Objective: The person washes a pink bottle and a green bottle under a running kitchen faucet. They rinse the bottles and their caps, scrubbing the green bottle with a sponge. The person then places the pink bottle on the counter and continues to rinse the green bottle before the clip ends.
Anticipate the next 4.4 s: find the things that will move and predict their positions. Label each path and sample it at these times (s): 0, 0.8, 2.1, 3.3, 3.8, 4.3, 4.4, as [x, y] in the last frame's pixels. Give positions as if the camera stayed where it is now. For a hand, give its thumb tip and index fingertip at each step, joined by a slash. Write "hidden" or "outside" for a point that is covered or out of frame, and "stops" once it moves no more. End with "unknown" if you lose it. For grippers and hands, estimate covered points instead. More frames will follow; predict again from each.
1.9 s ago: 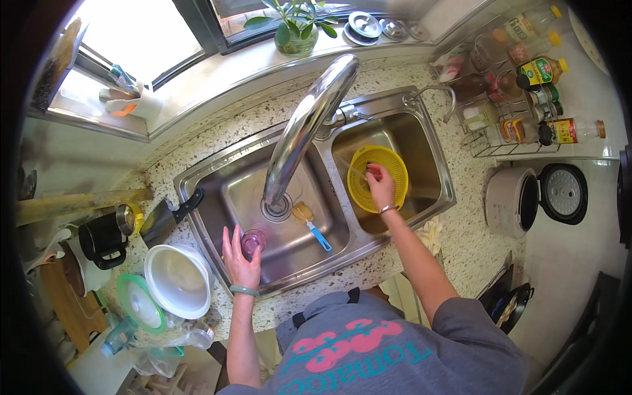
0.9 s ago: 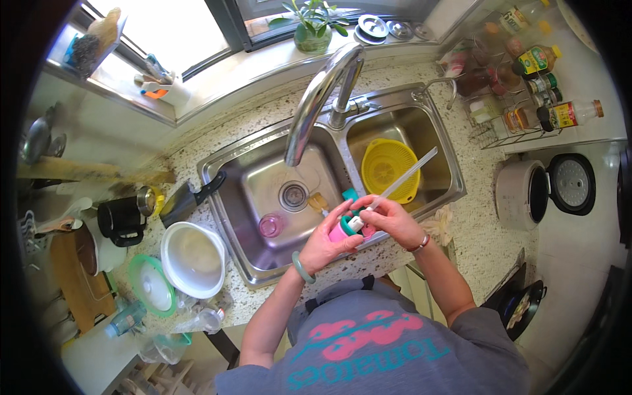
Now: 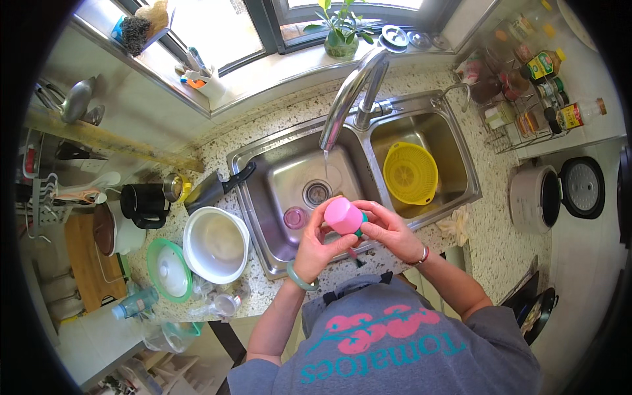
pink bottle cap: [343, 215] [351, 215] [329, 205] [325, 172] [328, 177] [331, 177] [334, 175]
green bottle top with straw: [359, 225] [339, 236] [322, 219] [308, 196] [322, 198] [329, 200] [328, 199]
left hand: [356, 238]/[341, 199] [350, 239]/[334, 215] [334, 224]/[320, 219] [299, 182]/[314, 189] [314, 177]/[331, 185] [319, 175]/[335, 178] [318, 174]/[338, 181]
right hand: [363, 226]/[351, 205] [338, 220]/[349, 209] [326, 216]/[324, 199] [329, 171]/[320, 171] [329, 170]/[325, 178] [342, 172]/[340, 165] [370, 141]/[368, 135]

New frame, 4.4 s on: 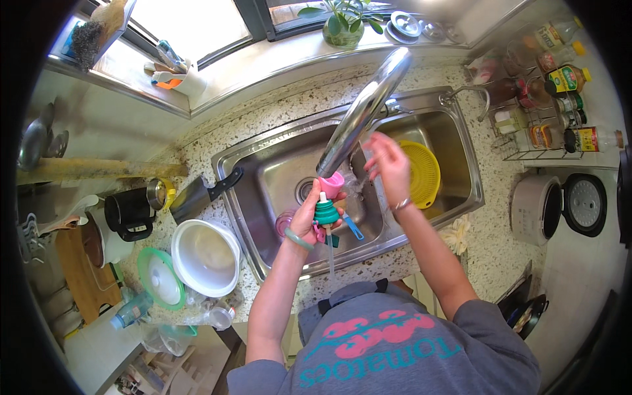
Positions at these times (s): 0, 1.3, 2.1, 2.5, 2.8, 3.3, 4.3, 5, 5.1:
pink bottle cap: [332, 184] [327, 185] [321, 184] [318, 181] [320, 186] [321, 180] [323, 197] [316, 186] [318, 186]
green bottle top with straw: [325, 211] [321, 212] [316, 212] [323, 214] [324, 215] [313, 223] [319, 225] [315, 213] [316, 213]
left hand: [313, 181]/[335, 187] [309, 182]/[331, 186] [302, 184]/[323, 185] [312, 183]/[323, 184] [311, 181]/[329, 188] [296, 193]/[309, 191] [302, 192]/[329, 202] [297, 180]/[322, 192] [299, 179]/[323, 192]
right hand: [374, 146]/[371, 138] [397, 100]/[393, 103] [391, 123]/[393, 122] [322, 184]/[324, 186] [324, 183]/[325, 189] [330, 191]/[330, 187] [402, 96]/[398, 97] [343, 174]/[343, 173] [334, 184]/[335, 179]

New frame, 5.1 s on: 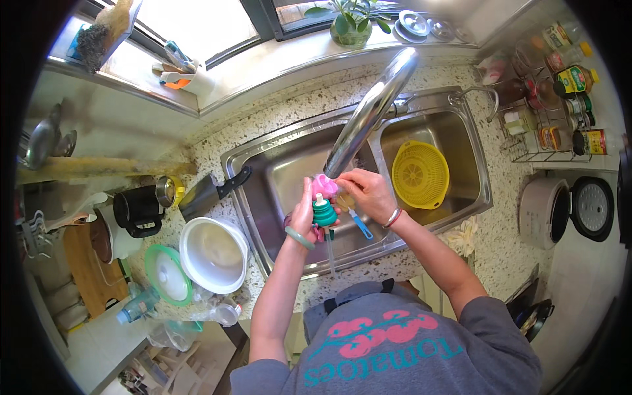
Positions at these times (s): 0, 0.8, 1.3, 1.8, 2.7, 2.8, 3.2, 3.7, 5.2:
pink bottle cap: [325, 186] [330, 186] [334, 187] [336, 193] [383, 188] [410, 170] [411, 180] [407, 173] [407, 173]
green bottle top with straw: [323, 212] [333, 224] [322, 224] [317, 221] [312, 215] [313, 215] [310, 217] [311, 220] [323, 203]
left hand: [306, 179]/[330, 191] [328, 188]/[334, 186] [304, 193]/[326, 191] [299, 194]/[320, 194] [296, 188]/[314, 190] [297, 187]/[314, 190] [298, 195]/[312, 193] [296, 193]/[312, 195] [309, 175]/[320, 177]
right hand: [341, 184]/[342, 179] [333, 196]/[330, 172] [334, 189]/[337, 172] [338, 202]/[338, 176] [385, 191]/[381, 178] [405, 176]/[413, 162] [406, 181]/[412, 174] [403, 152]/[402, 155] [345, 182]/[340, 178]

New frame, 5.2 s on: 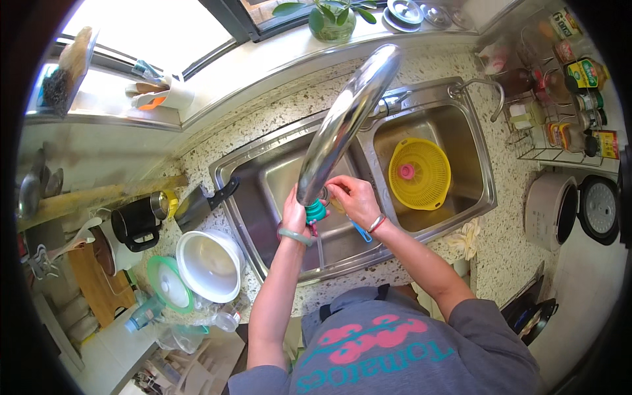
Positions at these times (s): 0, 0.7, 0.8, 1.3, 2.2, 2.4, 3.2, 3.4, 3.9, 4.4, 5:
left hand: [299, 182]/[312, 183] [303, 191]/[324, 198] [303, 190]/[324, 202] [314, 185]/[325, 188] [312, 189]/[319, 191] [304, 189]/[318, 195] [305, 187]/[306, 176] [301, 191]/[306, 181] [298, 191]/[305, 183] [295, 192]/[304, 182] [304, 186]/[307, 174]
right hand: [337, 188]/[332, 184] [315, 183]/[318, 188] [319, 184]/[317, 187] [412, 156]/[413, 158] [413, 152]/[413, 152] [368, 183]/[371, 182] [317, 179]/[310, 190] [319, 192]/[309, 196] [320, 192]/[308, 197] [316, 192]/[305, 198] [322, 186]/[315, 193]

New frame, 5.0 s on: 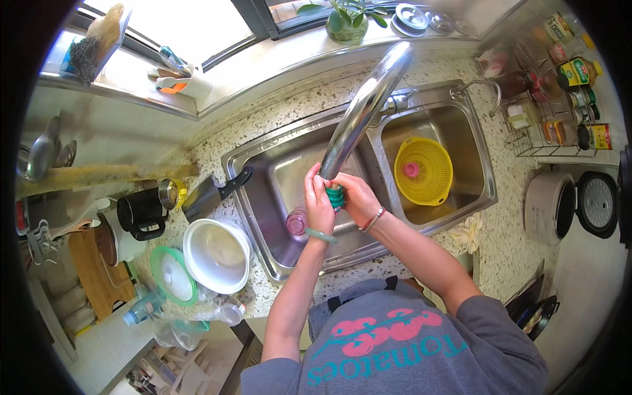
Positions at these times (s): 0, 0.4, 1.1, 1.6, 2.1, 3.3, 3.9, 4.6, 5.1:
green bottle top with straw: [335, 196] [335, 188] [335, 189] [333, 188] [340, 187] [299, 173] [301, 187] [304, 187] [306, 188]
off-white dishcloth: [467, 232] [467, 232] [467, 232] [467, 232] [467, 232] [376, 256] [355, 252] [305, 271] [399, 249]
left hand: [315, 177]/[318, 167] [317, 164]/[317, 147] [316, 168]/[320, 154] [315, 170]/[317, 157] [329, 170]/[326, 152] [301, 161]/[299, 157] [304, 176]/[303, 172] [307, 178]/[306, 171] [309, 177]/[309, 170]
right hand: [333, 176]/[326, 183] [334, 161]/[328, 173] [335, 165]/[327, 172] [333, 165]/[325, 174] [339, 166]/[342, 164] [387, 271]/[390, 254] [368, 265]/[357, 260] [309, 292]/[305, 289] [415, 254]/[410, 251]

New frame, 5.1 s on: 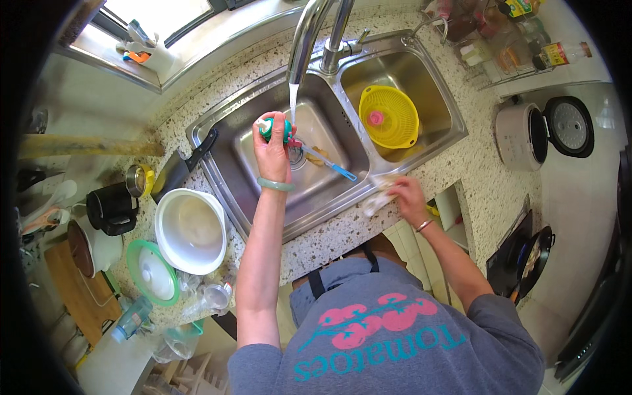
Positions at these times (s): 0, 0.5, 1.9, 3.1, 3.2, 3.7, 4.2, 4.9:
green bottle top with straw: [275, 130] [283, 133] [297, 141] [299, 142] [299, 142] [304, 136] [303, 134] [306, 126]
off-white dishcloth: [381, 195] [364, 148] [318, 73] [383, 182] [378, 178] [377, 187] stops
left hand: [277, 116]/[276, 114] [286, 121]/[281, 117] [280, 126]/[295, 130] [277, 126]/[295, 129] [278, 127]/[296, 127] [282, 126]/[292, 114] [282, 125]/[295, 115] [281, 118]/[294, 109]
right hand: [398, 196]/[392, 193] [364, 158]/[359, 154] [316, 98]/[308, 91] [395, 196]/[393, 195] [384, 182]/[384, 180] [295, 117]/[292, 125] [290, 111]/[289, 121] [300, 112]/[296, 116]

